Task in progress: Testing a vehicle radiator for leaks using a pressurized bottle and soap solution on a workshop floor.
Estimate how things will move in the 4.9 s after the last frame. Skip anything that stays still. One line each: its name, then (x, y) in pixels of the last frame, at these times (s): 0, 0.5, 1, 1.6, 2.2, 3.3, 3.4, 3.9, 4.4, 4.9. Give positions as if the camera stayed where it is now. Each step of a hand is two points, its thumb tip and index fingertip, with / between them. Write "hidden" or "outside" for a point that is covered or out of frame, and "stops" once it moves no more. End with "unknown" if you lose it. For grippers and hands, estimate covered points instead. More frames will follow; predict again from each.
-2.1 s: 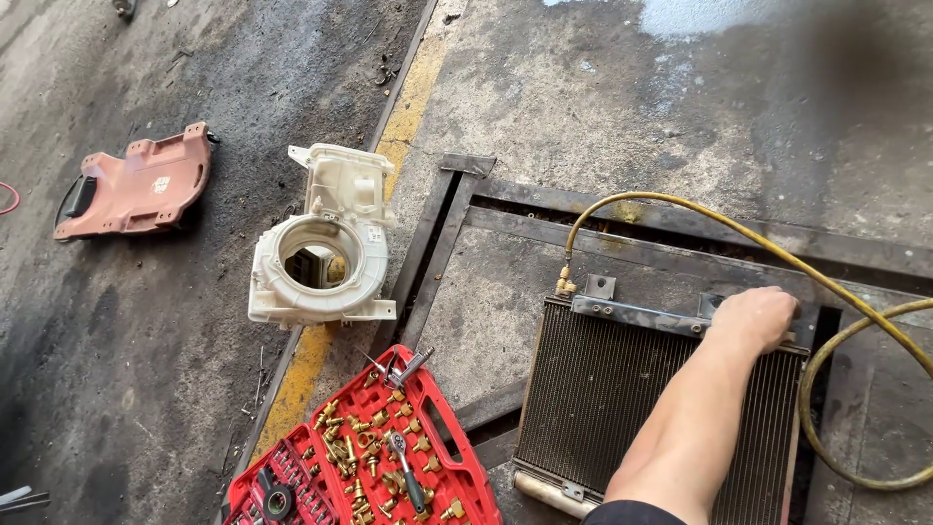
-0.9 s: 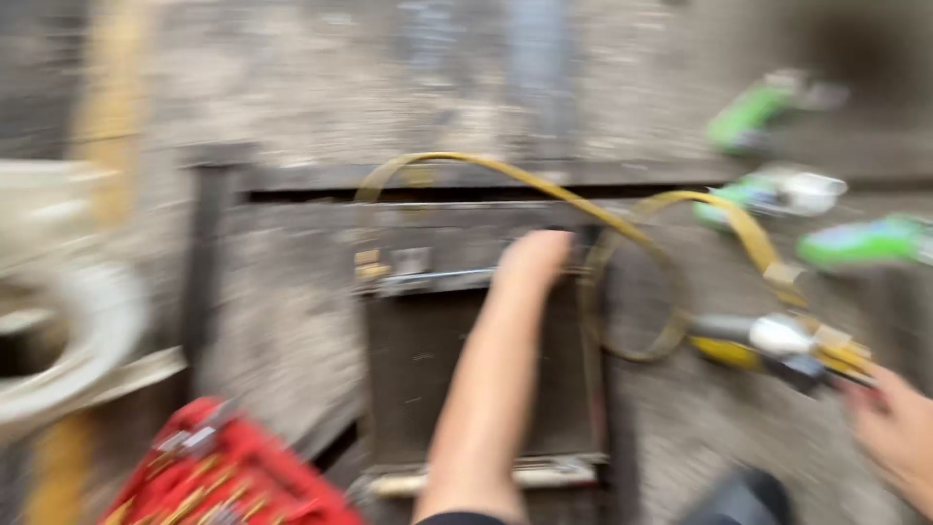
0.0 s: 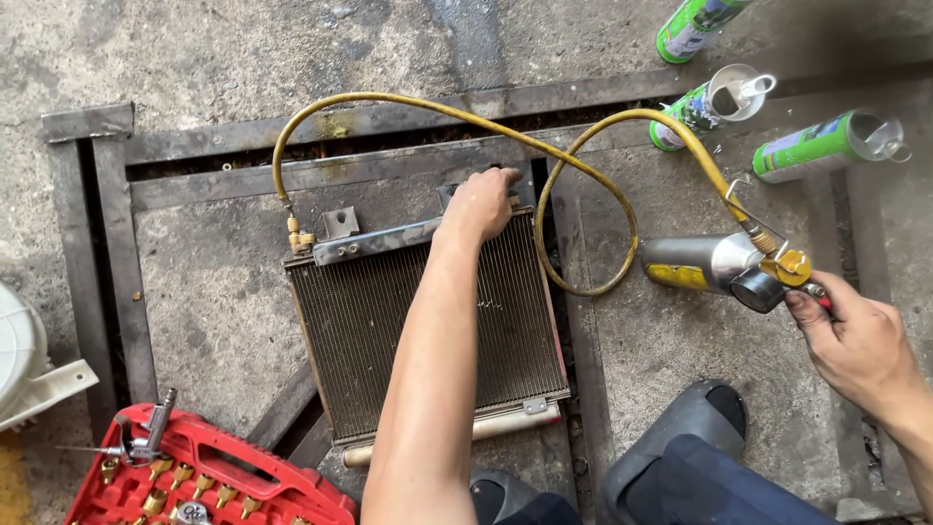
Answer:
left hand: (499, 201)/(517, 174) (501, 198)/(522, 174) (512, 197)/(520, 190) (524, 192)/(515, 200) (513, 197)/(522, 183) (507, 199)/(519, 181) (508, 198)/(521, 175) (507, 200)/(517, 195) (506, 194)/(519, 185) (501, 190)/(515, 161)
right hand: (788, 299)/(797, 273) (790, 288)/(800, 269) (806, 288)/(808, 275) (807, 285)/(805, 265) (810, 289)/(812, 277) (811, 293)/(812, 281) (810, 292)/(812, 281) (812, 291)/(813, 278) stops

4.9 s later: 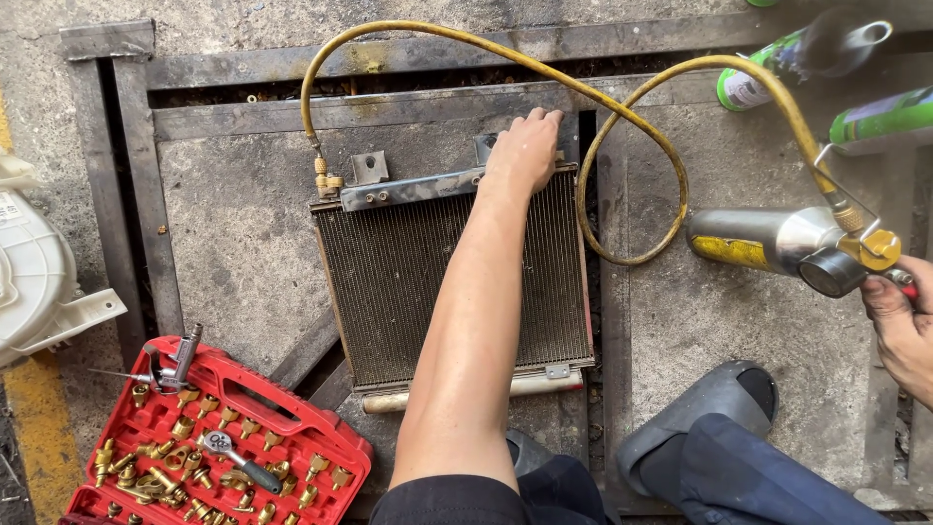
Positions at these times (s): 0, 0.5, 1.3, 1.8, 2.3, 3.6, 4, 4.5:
left hand: (537, 142)/(556, 111) (539, 150)/(561, 126) (542, 147)/(553, 138) (541, 151)/(557, 136) (540, 150)/(549, 142) (538, 145)/(557, 115) (530, 148)/(547, 93) (544, 148)/(563, 133)

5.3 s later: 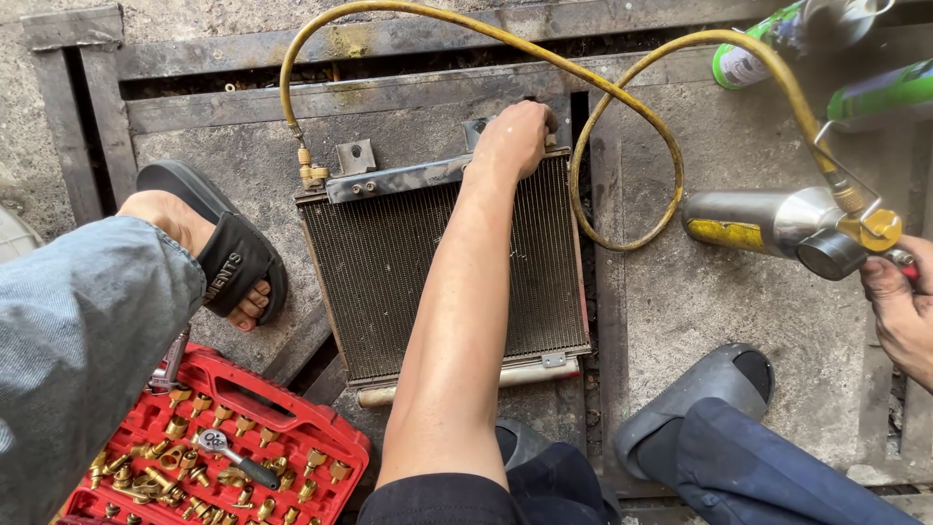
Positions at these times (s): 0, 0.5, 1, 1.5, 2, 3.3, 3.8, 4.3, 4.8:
steel pressure bottle with gauge: (773, 223) (775, 222) (792, 227) (800, 222) (796, 214) hidden hidden (781, 224) (786, 202)
left hand: (537, 134)/(550, 130) (543, 130)/(555, 110) (553, 108)/(550, 79) (555, 118)/(560, 106) (558, 127)/(560, 116) (568, 114)/(559, 107) (561, 118)/(562, 113) (569, 93)/(562, 96) (572, 108)/(561, 104)
right hand: (868, 262)/(870, 249) (871, 266)/(872, 260) (852, 286)/(863, 260) (847, 286)/(859, 258) (848, 278)/(860, 250) unknown

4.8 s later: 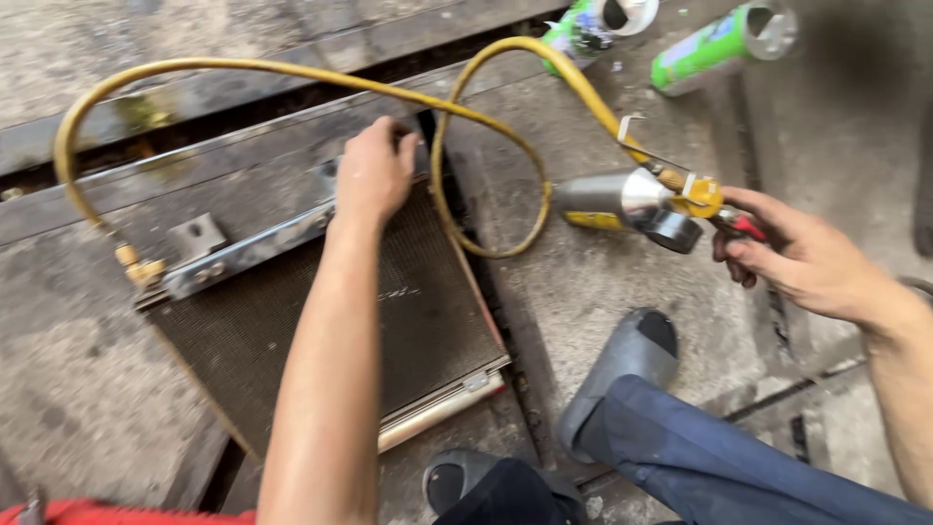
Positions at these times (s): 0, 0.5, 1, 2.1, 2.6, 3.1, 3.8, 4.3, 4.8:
black finned radiator: (328, 328) (328, 328) (328, 328) (328, 328) (328, 328) (328, 328) (328, 328) (328, 328) (301, 383)
steel pressure bottle with gauge: (627, 200) (622, 194) (630, 193) hidden (628, 202) (629, 135) (657, 146) stops
black air hose: (915, 286) hidden hidden (905, 299) hidden hidden outside (747, 239) (747, 239)
left hand: (414, 136)/(403, 133) (397, 136)/(398, 129) (387, 125)/(394, 121) (734, 279)/(743, 172) (712, 222)/(725, 195) (726, 149)/(736, 139) (765, 248)/(824, 105) (487, 421)/(482, 400) (233, 385)/(202, 377)
right hand: (731, 250)/(714, 200) (724, 242)/(715, 202) (724, 240)/(722, 199) (733, 269)/(734, 217) (734, 253)/(756, 226) (762, 202)/(767, 181) (709, 265)/(712, 243) (756, 252)/(752, 249) (267, 238)/(256, 221)

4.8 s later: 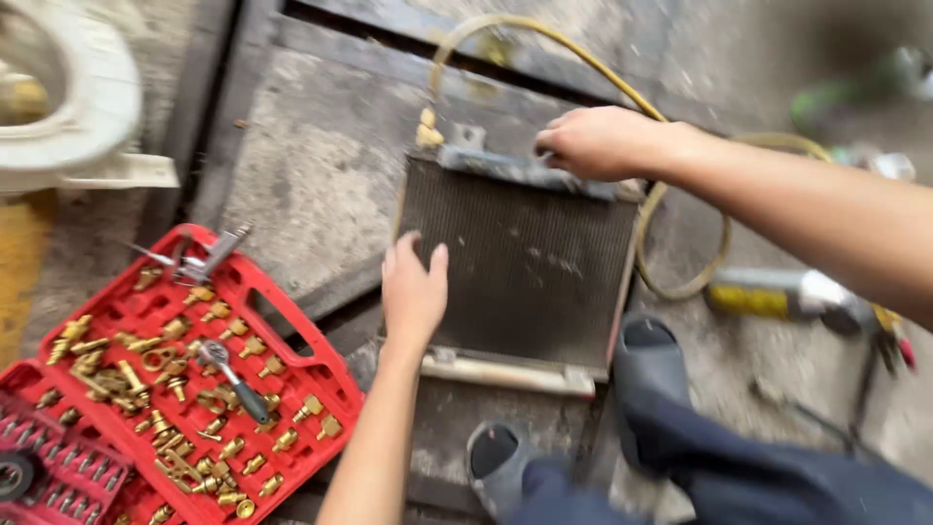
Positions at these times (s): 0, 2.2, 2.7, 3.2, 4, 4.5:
black finned radiator: (513, 270) (367, 336) (369, 296) (359, 295) (354, 288) (369, 281)
yellow hose: (641, 105) hidden (529, 74) (525, 110) (550, 95) outside
left hand: (442, 249)/(415, 233) (286, 263)/(302, 274) (303, 275)/(321, 288) (309, 276)/(322, 290) (307, 274)/(324, 287) (293, 287)/(316, 297)

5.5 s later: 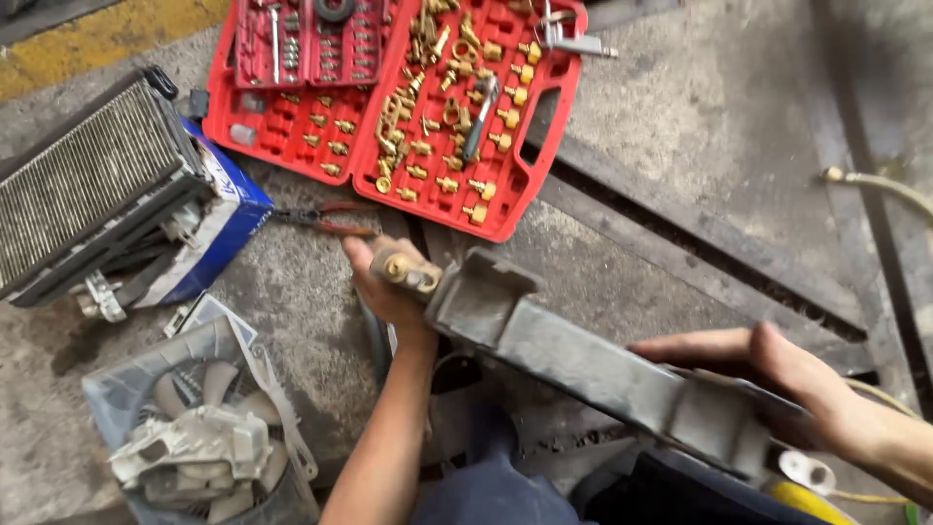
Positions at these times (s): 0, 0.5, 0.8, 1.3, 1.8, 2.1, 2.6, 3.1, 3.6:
black finned radiator: (569, 372) (581, 337) (542, 323) (576, 337) (610, 300) (578, 293) (563, 298) (554, 291) (552, 286)
ratchet wrench with dark handle: (480, 120) (480, 120) (480, 64) (722, 218) (695, 295) (574, 307) (619, 286) (591, 313) (567, 327)
left hand: (348, 243)/(406, 264) (368, 248)/(423, 266) (368, 238)/(423, 256) (404, 248)/(429, 268) (440, 236)/(456, 237) (439, 220)/(476, 237) (448, 223)/(478, 244) (449, 228)/(481, 243) (458, 227)/(486, 240)
right hand: (769, 322)/(651, 360) (493, 129)/(506, 125) (485, 68)/(503, 66) (725, 205)/(707, 136) (681, 272)/(661, 240) (584, 223)/(559, 244) (614, 219)/(595, 249) (595, 223)/(571, 256) (583, 237)/(541, 263)

